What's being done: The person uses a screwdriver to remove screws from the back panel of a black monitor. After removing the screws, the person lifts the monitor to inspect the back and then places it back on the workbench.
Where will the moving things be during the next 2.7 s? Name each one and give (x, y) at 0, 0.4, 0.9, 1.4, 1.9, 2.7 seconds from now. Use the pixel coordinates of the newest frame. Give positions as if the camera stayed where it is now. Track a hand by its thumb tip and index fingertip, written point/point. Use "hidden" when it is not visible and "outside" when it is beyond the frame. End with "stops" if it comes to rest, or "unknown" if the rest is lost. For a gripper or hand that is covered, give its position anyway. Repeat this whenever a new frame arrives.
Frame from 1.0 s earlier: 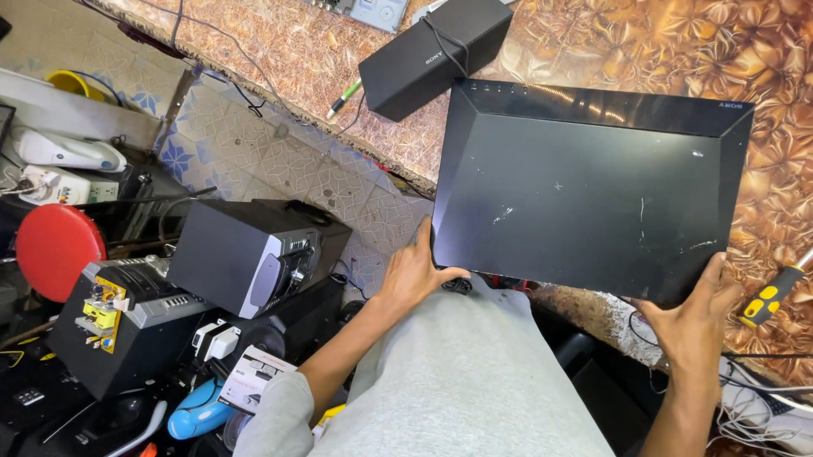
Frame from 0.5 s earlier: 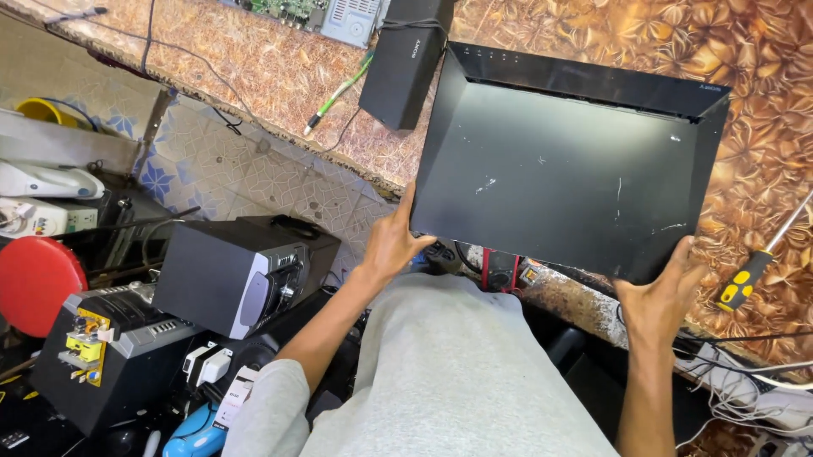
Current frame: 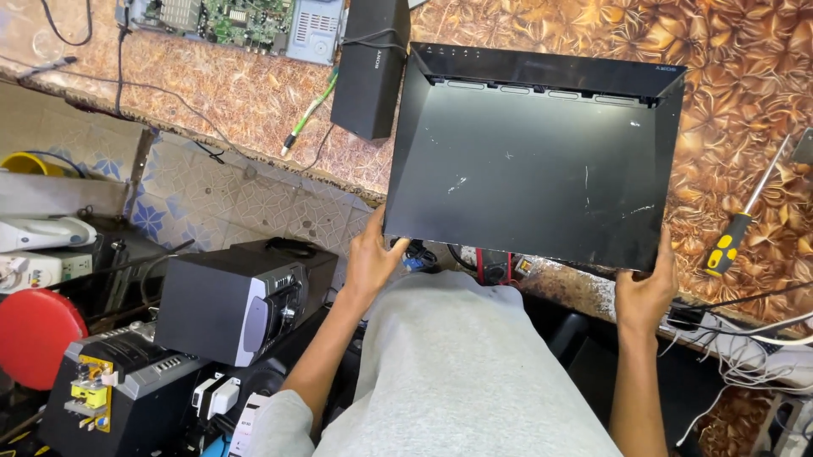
black metal top cover: (528, 171) (528, 175) (525, 179) (530, 177) (528, 198) (737, 213)
left hand: (406, 241)/(384, 203) (400, 223)/(388, 219) (394, 233)/(380, 242) (420, 235)/(418, 264) (433, 274)/(428, 305) (576, 354)/(589, 336)
right hand: (633, 265)/(670, 228) (635, 280)/(651, 243) (629, 281)/(655, 252) (630, 260)/(620, 262) (633, 278)/(631, 266) (700, 292)/(690, 262)

